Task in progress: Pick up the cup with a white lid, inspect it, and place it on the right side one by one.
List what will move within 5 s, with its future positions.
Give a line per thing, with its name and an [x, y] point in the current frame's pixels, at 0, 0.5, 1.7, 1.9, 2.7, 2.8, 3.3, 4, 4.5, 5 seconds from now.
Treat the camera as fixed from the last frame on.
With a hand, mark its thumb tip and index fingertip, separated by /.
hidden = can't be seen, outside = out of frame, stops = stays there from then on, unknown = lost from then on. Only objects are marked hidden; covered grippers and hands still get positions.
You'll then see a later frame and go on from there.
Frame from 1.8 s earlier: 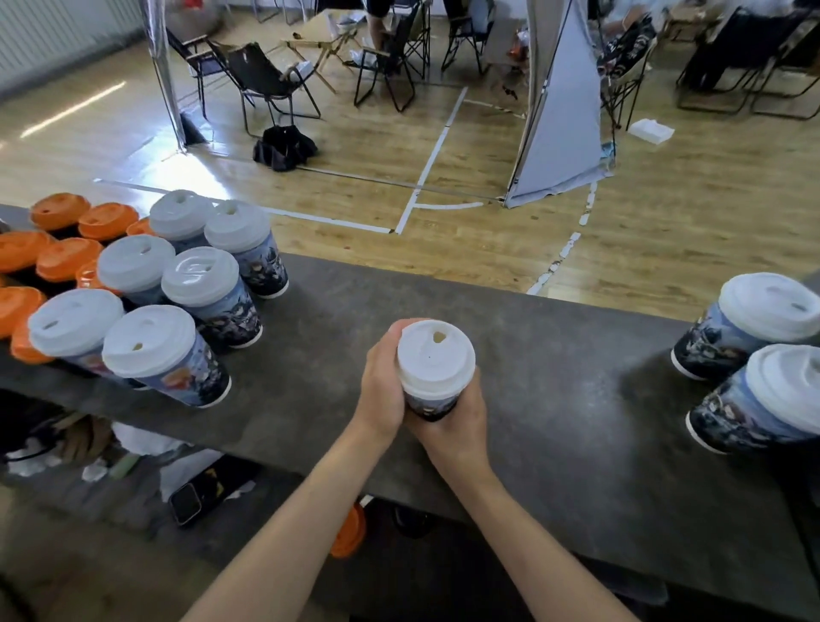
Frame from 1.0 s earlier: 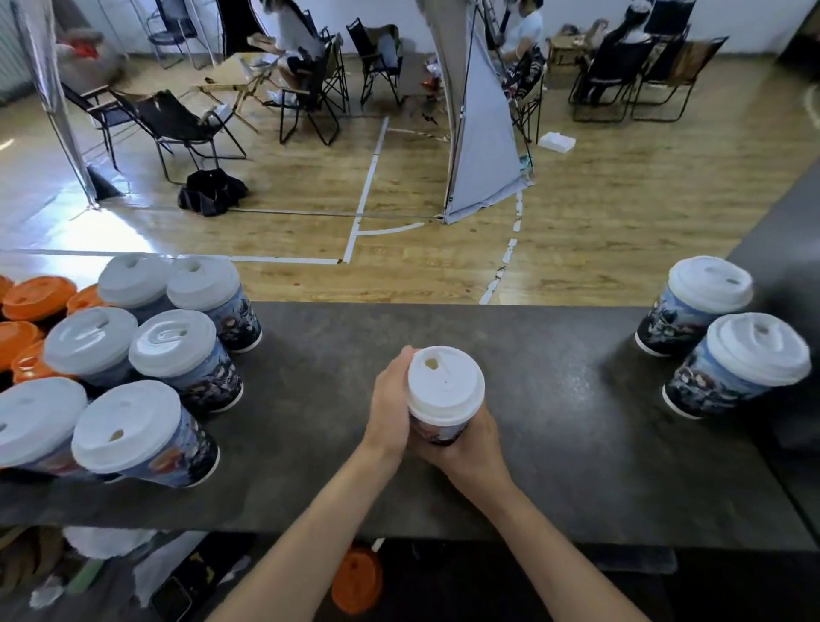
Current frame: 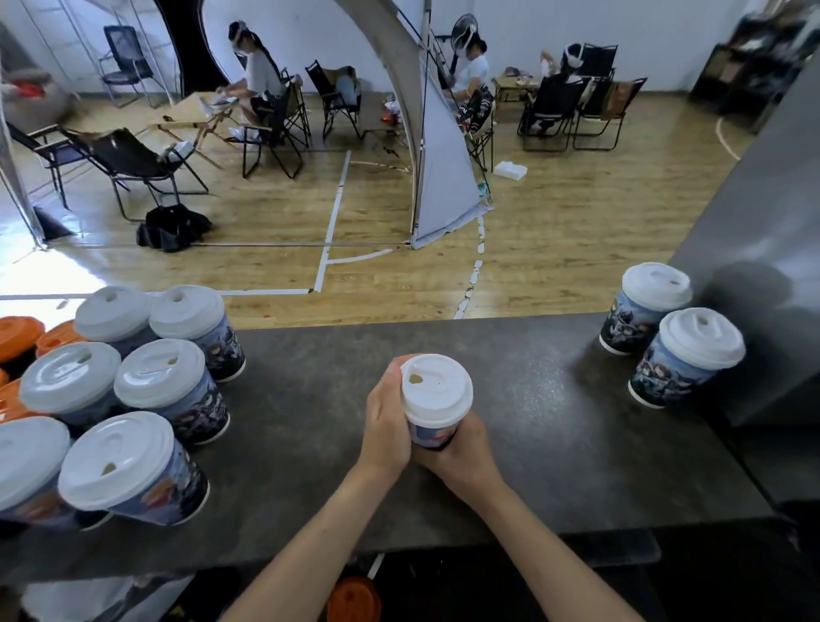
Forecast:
blue illustrated paper cup with white lid: [436, 401] [436, 400] [434, 400] [432, 401] [430, 399] [419, 387] [417, 298] [458, 275] [456, 267] [467, 211]
left hand: [399, 366]/[432, 362] [403, 366]/[437, 364] [402, 362]/[433, 362] [412, 349]/[436, 360] [407, 349]/[436, 358] [396, 345]/[424, 356] [418, 228]/[462, 260] [374, 132]/[508, 199] [466, 159]/[498, 206] [464, 105]/[499, 162]
right hand: [399, 440]/[430, 383] [400, 437]/[430, 384] [399, 442]/[420, 394] [397, 440]/[420, 395] [393, 443]/[428, 383] [395, 437]/[429, 392] [435, 301]/[369, 320] [516, 283]/[352, 330] [532, 273]/[395, 303] [577, 228]/[408, 270]

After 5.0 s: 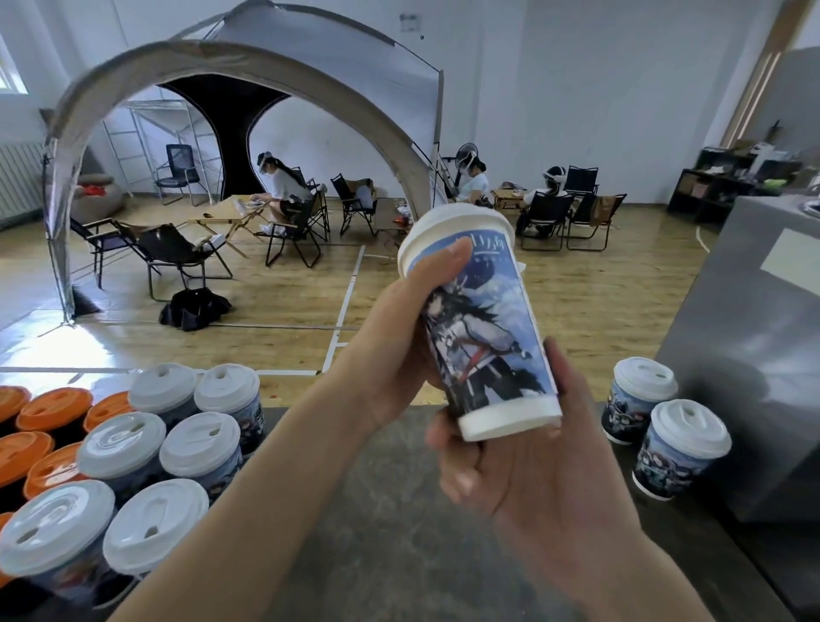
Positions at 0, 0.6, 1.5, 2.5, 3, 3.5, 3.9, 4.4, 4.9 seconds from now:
blue illustrated paper cup with white lid: [479, 323] [486, 56] outside [477, 85] [446, 176] [446, 218] [543, 373] [731, 529] [733, 520]
left hand: [477, 262]/[499, 287] outside/[529, 6] outside outside [462, 254]/[391, 165] [463, 266]/[409, 182] [573, 382]/[554, 299] [706, 577]/[705, 502] [618, 551]/[618, 510]
right hand: [550, 338]/[442, 362] outside/[437, 60] outside/[436, 11] [541, 60]/[469, 98] [393, 137]/[453, 55] [421, 191]/[491, 142] [511, 425]/[554, 376] [676, 562]/[728, 537] [688, 581]/[739, 580]

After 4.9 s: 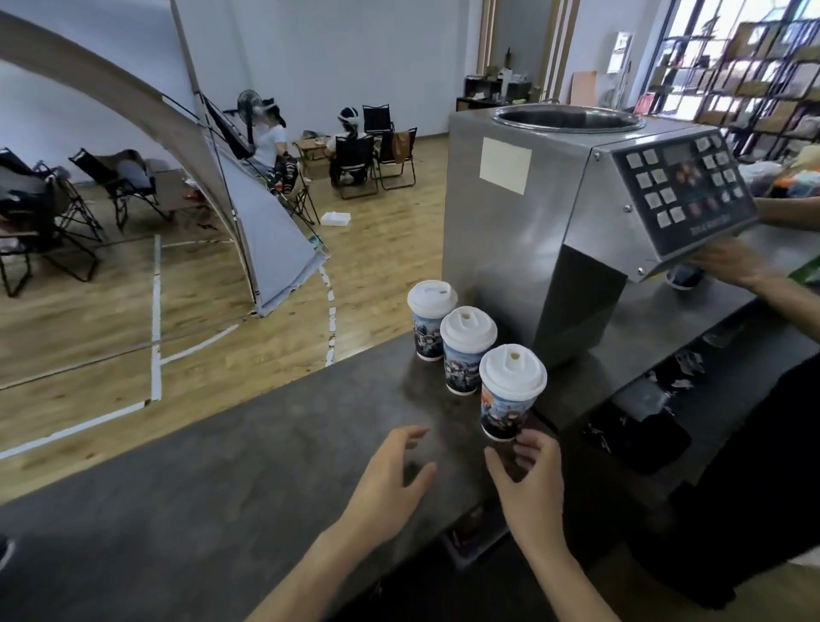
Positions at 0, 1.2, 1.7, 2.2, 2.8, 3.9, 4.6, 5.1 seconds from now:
blue illustrated paper cup with white lid: hidden outside [190, 525] [307, 452] [322, 449] [314, 457] [321, 454] [323, 457]
blue illustrated paper cup with white lid: outside outside outside [150, 506] [171, 486] [164, 497] stops
left hand: [433, 462]/[427, 426] outside outside [177, 491]/[130, 471] [206, 483]/[161, 455] [331, 447]/[283, 410] [268, 444]/[284, 417] [274, 438]/[298, 420]
right hand: [487, 456]/[516, 436] outside [163, 596]/[186, 496] [287, 502]/[292, 444] [304, 505]/[316, 439] [291, 504]/[318, 428] [294, 502]/[323, 429] [291, 514]/[313, 436]

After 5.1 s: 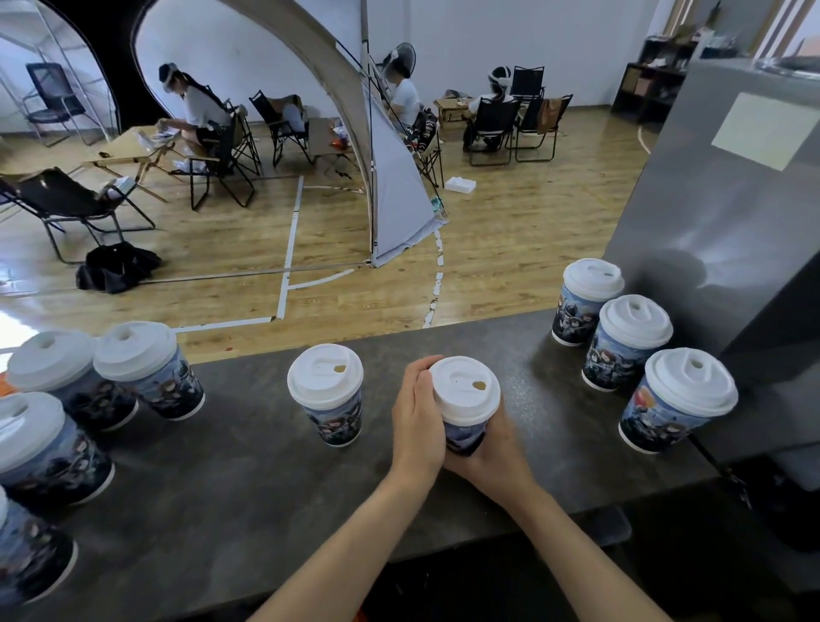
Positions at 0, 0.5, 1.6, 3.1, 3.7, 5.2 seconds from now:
right hand: [424, 446]/[454, 382] [428, 444]/[451, 383] [425, 448]/[445, 389] [420, 448]/[444, 385] [424, 447]/[442, 389] [431, 451]/[443, 396]

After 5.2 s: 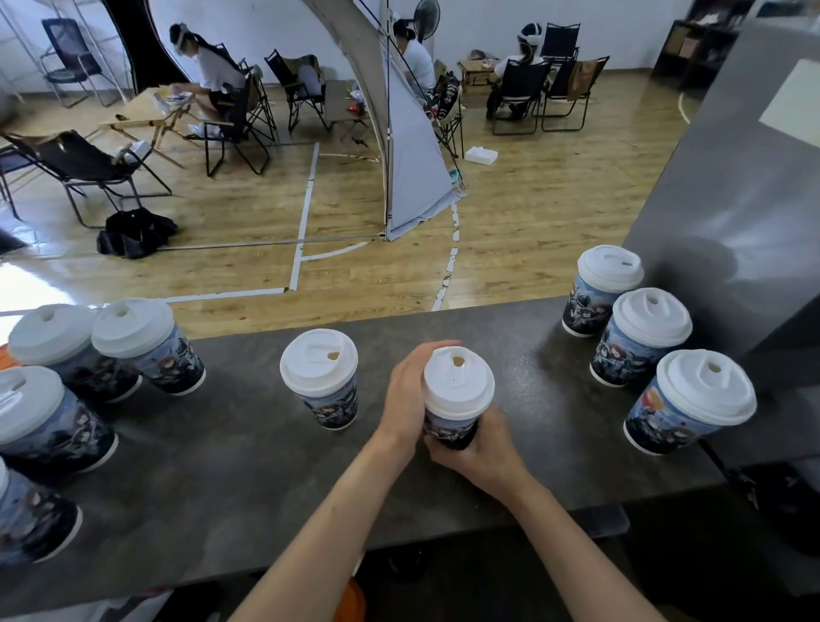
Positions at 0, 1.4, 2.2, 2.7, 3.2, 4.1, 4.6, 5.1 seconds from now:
blue illustrated paper cup with white lid: [456, 396] [460, 392] [460, 397] [460, 401] [469, 393] [459, 373] [471, 363] [460, 360]
left hand: [430, 352]/[458, 347] [427, 360]/[458, 351] [416, 364]/[443, 358] [424, 357]/[453, 358] [446, 350]/[474, 350] [462, 338]/[436, 324] [480, 332]/[461, 321] [475, 326]/[449, 314]
right hand: [425, 441]/[441, 385] [424, 440]/[453, 377] [420, 435]/[439, 376] [421, 440]/[434, 378] [427, 442]/[450, 372] [472, 398]/[454, 381] [499, 375]/[453, 390] [486, 376]/[448, 395]

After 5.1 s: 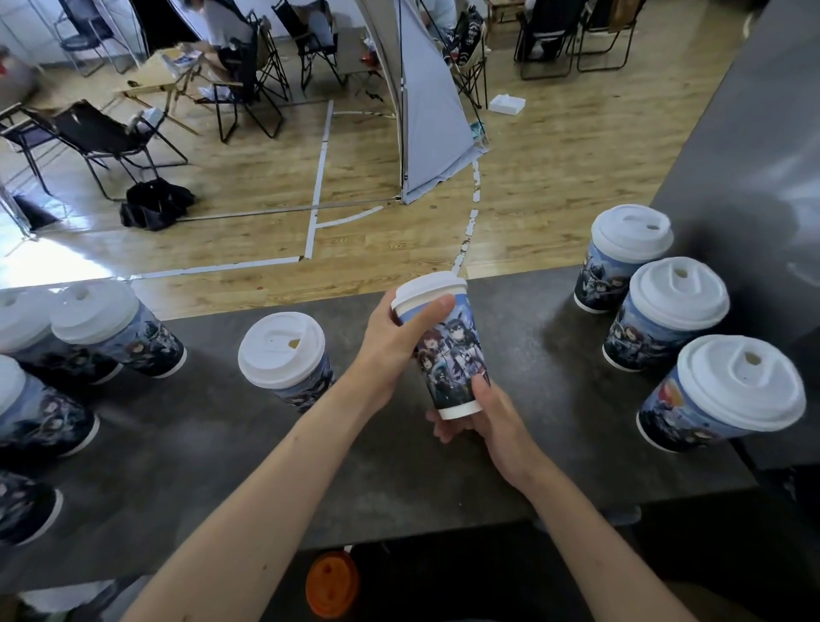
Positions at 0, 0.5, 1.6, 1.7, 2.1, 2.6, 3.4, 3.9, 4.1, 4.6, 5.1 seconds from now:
blue illustrated paper cup with white lid: [442, 346] [442, 356] [440, 354] [435, 354] [439, 360] [447, 352] [452, 348] [454, 344] [457, 344] [464, 341] [467, 344]
left hand: [457, 309]/[434, 292] [455, 308]/[429, 300] [459, 331]/[424, 308] [454, 328]/[418, 308] [465, 340]/[423, 313] [477, 328]/[423, 302] [474, 319]/[444, 305] [489, 314]/[439, 293] [475, 311]/[442, 297] [486, 306]/[449, 294] [474, 320]/[428, 277]
right hand: [468, 366]/[433, 383] [455, 383]/[435, 376] [458, 374]/[436, 372] [456, 373]/[435, 369] [457, 379]/[444, 363] [449, 389]/[441, 365] [481, 360]/[444, 359] [478, 365]/[447, 355] [486, 356]/[441, 359] [490, 361]/[444, 363] [483, 359]/[458, 346]

